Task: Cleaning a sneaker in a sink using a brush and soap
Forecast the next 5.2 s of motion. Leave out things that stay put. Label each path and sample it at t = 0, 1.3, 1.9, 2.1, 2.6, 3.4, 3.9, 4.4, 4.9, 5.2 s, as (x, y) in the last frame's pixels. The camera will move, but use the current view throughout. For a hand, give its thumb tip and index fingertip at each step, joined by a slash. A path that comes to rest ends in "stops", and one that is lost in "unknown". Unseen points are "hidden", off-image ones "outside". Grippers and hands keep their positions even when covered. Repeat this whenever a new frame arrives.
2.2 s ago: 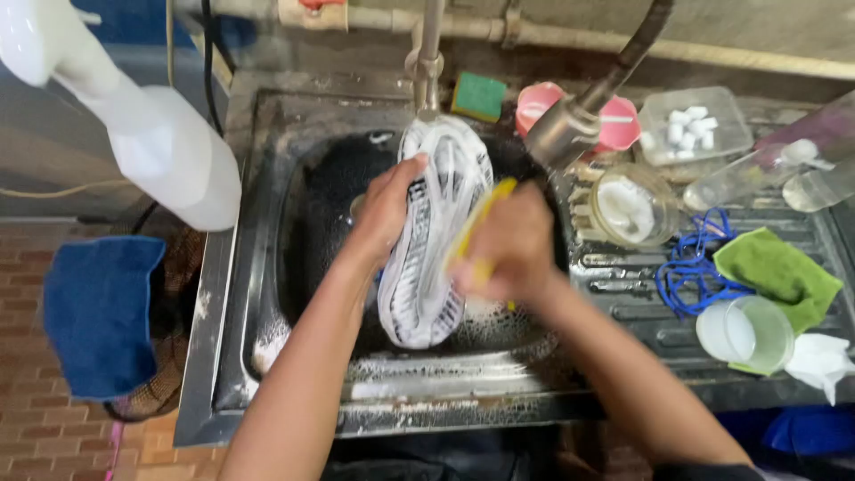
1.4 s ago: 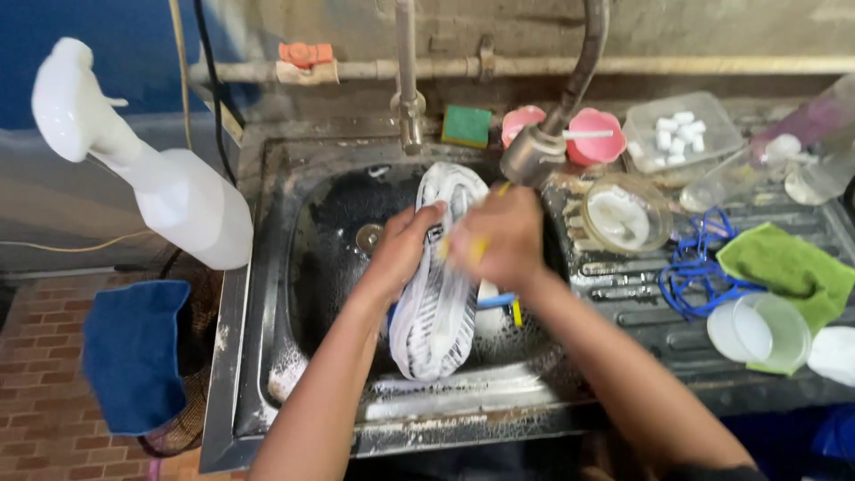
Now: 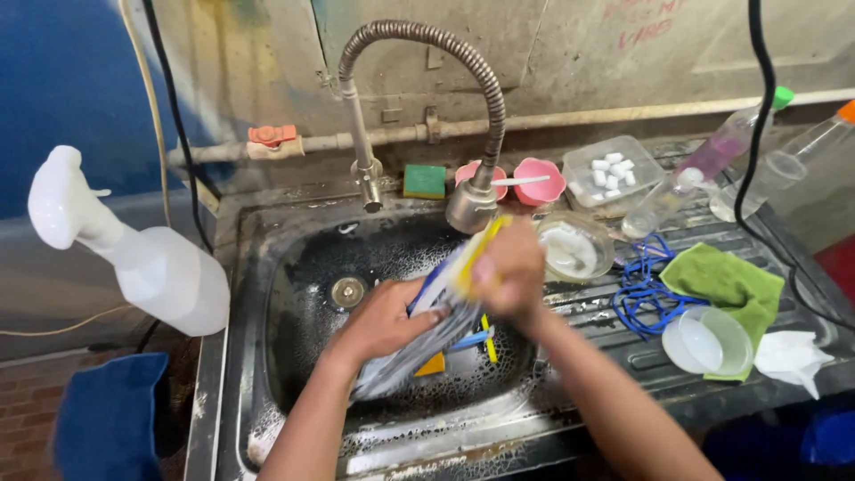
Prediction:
white and blue sneaker: (421, 325) (398, 304) (391, 294) (390, 294) (395, 297) (395, 302) (386, 308) (421, 306) (424, 299) (398, 298)
yellow scrub brush: (477, 254) (422, 300) (396, 390) (402, 334) (394, 304) (408, 304) (436, 287) (486, 235) (488, 232) (456, 291)
left hand: (444, 317)/(424, 314) (365, 243)/(388, 257) (349, 241)/(369, 256) (367, 241)/(369, 254) (373, 244)/(372, 250) (393, 240)/(402, 247) (402, 264)/(409, 270) (439, 312)/(410, 303) (439, 316)/(412, 305) (416, 299)/(397, 292)
right hand: (478, 264)/(484, 280) (415, 320)/(441, 337) (398, 368)/(428, 376) (372, 399)/(411, 396) (384, 348)/(415, 355) (392, 327)/(426, 337) (431, 289)/(451, 299) (477, 255)/(492, 271) (485, 243)/(500, 267) (457, 292)/(476, 311)

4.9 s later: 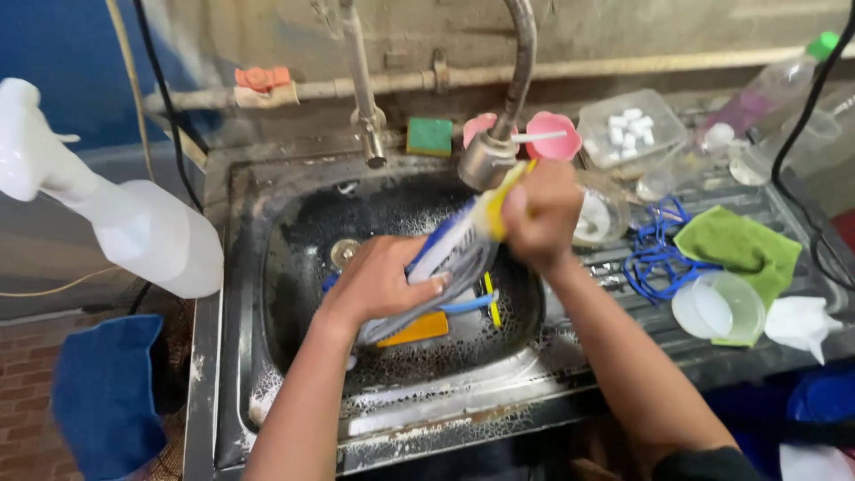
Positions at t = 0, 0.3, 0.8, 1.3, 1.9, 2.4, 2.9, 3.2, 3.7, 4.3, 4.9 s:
white and blue sneaker: (434, 271) (405, 269) (381, 269) (375, 276) (321, 255) (375, 290) (374, 291) (377, 292) (381, 299) (373, 295) (371, 295)
yellow scrub brush: (505, 200) (468, 263) (444, 295) stops
black toothbrush: hidden hidden hidden hidden (467, 231) (509, 192) (563, 141) (711, 218) (664, 213) hidden hidden
white toothbrush: (534, 136) (534, 136) (534, 136) (534, 136) (534, 136) (530, 137) (527, 138) (672, 202) (631, 257) hidden hidden
left hand: (450, 290)/(420, 277) (425, 270)/(404, 262) (386, 289)/(377, 238) (374, 300)/(363, 253) (239, 215)/(282, 198) (333, 216)/(356, 228) (342, 217)/(360, 225) (359, 217)/(378, 234) (367, 225)/(386, 242) (364, 226)/(376, 228) (371, 235)/(380, 222)
right hand: (503, 213)/(516, 239) (471, 265)/(489, 285) (444, 231)/(450, 234) (477, 272)/(485, 274) (465, 259)/(479, 254) (545, 166)/(554, 145) (567, 156)/(580, 151) (702, 236)/(719, 239) (659, 244)/(677, 232) (541, 145)/(541, 141) (526, 150)/(527, 149)

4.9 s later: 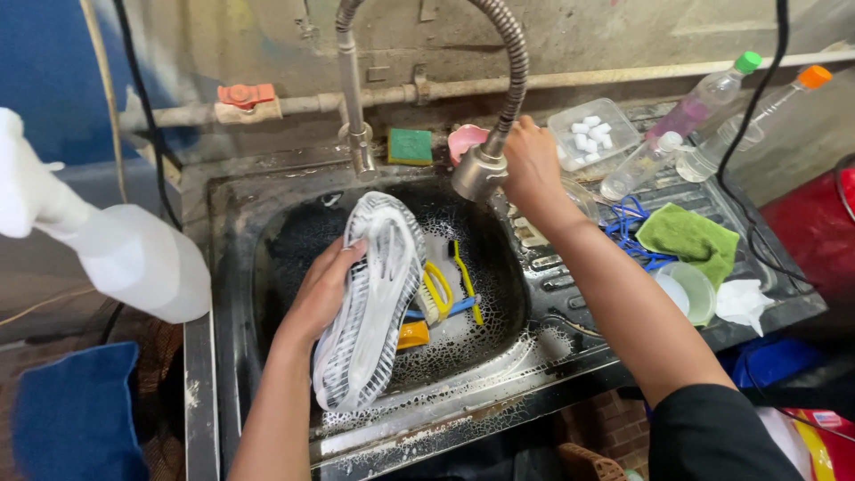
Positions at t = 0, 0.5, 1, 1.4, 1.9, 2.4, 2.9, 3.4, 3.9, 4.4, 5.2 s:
white and blue sneaker: (370, 302) (377, 298) (383, 307) (366, 291) (353, 279) (354, 277) (355, 280) (344, 277) (351, 288) (362, 290) (367, 308)
black toothbrush: hidden (436, 206) (409, 251) (387, 288) (388, 294) (381, 318) (385, 315) (398, 328) (392, 291) (385, 317) (410, 248)
left hand: (367, 244)/(372, 230) (376, 241)/(381, 227) (369, 248)/(379, 240) (338, 227)/(356, 230) (310, 224)/(330, 223) (313, 225)/(332, 226) (306, 221)/(325, 226) (287, 222)/(311, 230) (314, 226)/(336, 235) (326, 227)/(349, 236) (353, 243)/(377, 241)
right hand: (501, 152)/(502, 151) (426, 193)/(441, 209) (413, 211)/(436, 228) (379, 260)/(413, 277) (356, 315)/(393, 322) (354, 308)/(389, 316) (359, 306)/(393, 316) (370, 350)/(405, 347) (368, 288)/(406, 297) (370, 290)/(403, 300) (416, 211)/(438, 235)

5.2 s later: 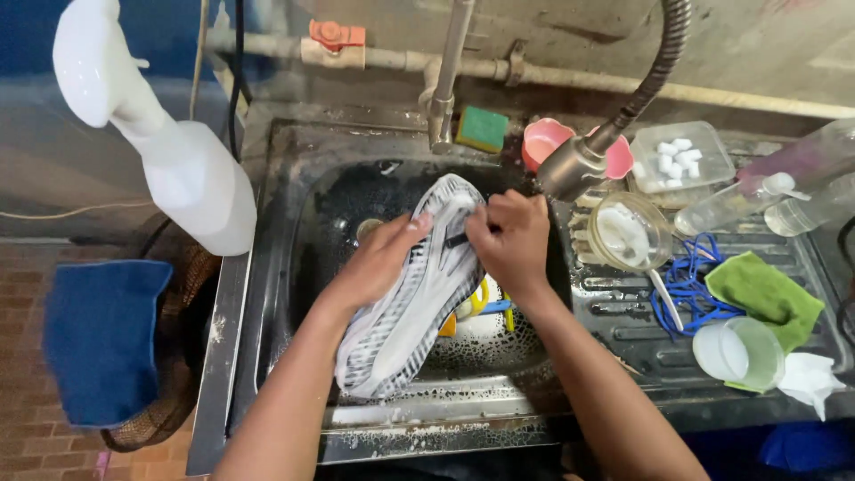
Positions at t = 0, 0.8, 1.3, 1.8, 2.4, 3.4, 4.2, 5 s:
white and blue sneaker: (412, 289) (416, 283) (404, 288) (400, 288) (410, 260) (392, 252) (400, 261) (405, 268)
black toothbrush: (468, 237) (455, 254) (424, 297) (418, 323) (412, 295) (443, 334) (447, 293) (438, 320)
left hand: (415, 218)/(436, 221) (420, 219)/(431, 222) (416, 215)/(413, 227) (422, 220)/(406, 234) (385, 193)/(392, 208) (347, 179)/(369, 198) (375, 192)/(390, 208) (394, 198)/(404, 213)
right hand: (484, 199)/(501, 230) (467, 218)/(486, 252) (432, 250)/(455, 276) (408, 280)/(435, 305) (413, 266)/(436, 296) (438, 285)/(471, 305) (414, 293)/(451, 307) (407, 278)/(442, 290)

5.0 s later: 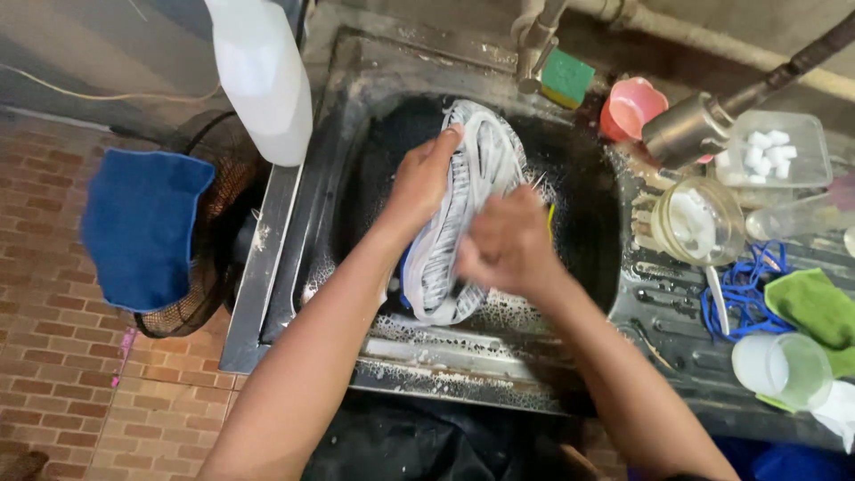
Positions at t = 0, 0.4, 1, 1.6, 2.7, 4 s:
white and blue sneaker: (458, 214) (452, 203) (458, 199) (453, 193) (468, 215) (477, 235)
black toothbrush: (493, 270) (487, 284) (471, 295) (467, 278) (492, 233) (755, 228)
left hand: (465, 136)/(467, 157) (430, 107)/(439, 139) (439, 121)/(441, 149) (469, 142)/(446, 154) (468, 131)/(471, 150) (502, 139)/(490, 164)
right hand: (466, 222)/(497, 242) (450, 277)/(485, 298) (444, 288)/(473, 305) (426, 274)/(461, 296) (497, 205)/(522, 234) (762, 249)/(765, 245)

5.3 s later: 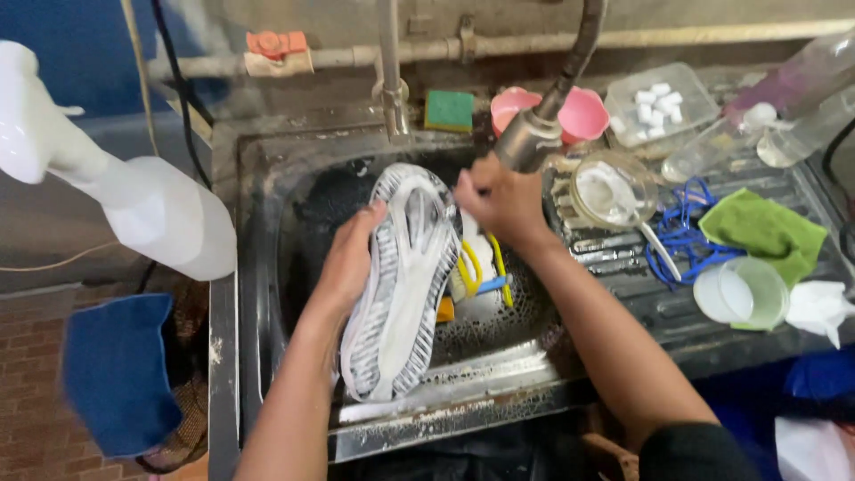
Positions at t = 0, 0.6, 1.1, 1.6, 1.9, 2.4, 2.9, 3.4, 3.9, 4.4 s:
white and blue sneaker: (401, 283) (410, 299) (424, 302) (417, 296) (410, 300) (405, 296) (405, 291) (396, 295) (396, 292) (395, 272)
black toothbrush: (478, 191) (482, 184) (484, 186) (467, 194) (453, 217) (429, 228) (452, 201) (430, 259) (410, 269) (399, 277)
left hand: (378, 206)/(398, 209) (394, 217)/(410, 221) (423, 226)/(430, 215) (395, 220)/(404, 214) (394, 216)/(404, 210) (394, 208)/(408, 210) (392, 204)/(408, 222) (390, 211)/(404, 211) (383, 202)/(396, 203) (354, 194)/(372, 198)
right hand: (454, 195)/(479, 213) (464, 165)/(490, 197) (467, 166)/(490, 195) (447, 179)/(466, 210) (438, 195)/(467, 223) (428, 201)/(455, 231) (441, 199)/(465, 219) (416, 222)/(451, 248) (414, 219)/(437, 241) (390, 242)/(423, 267)

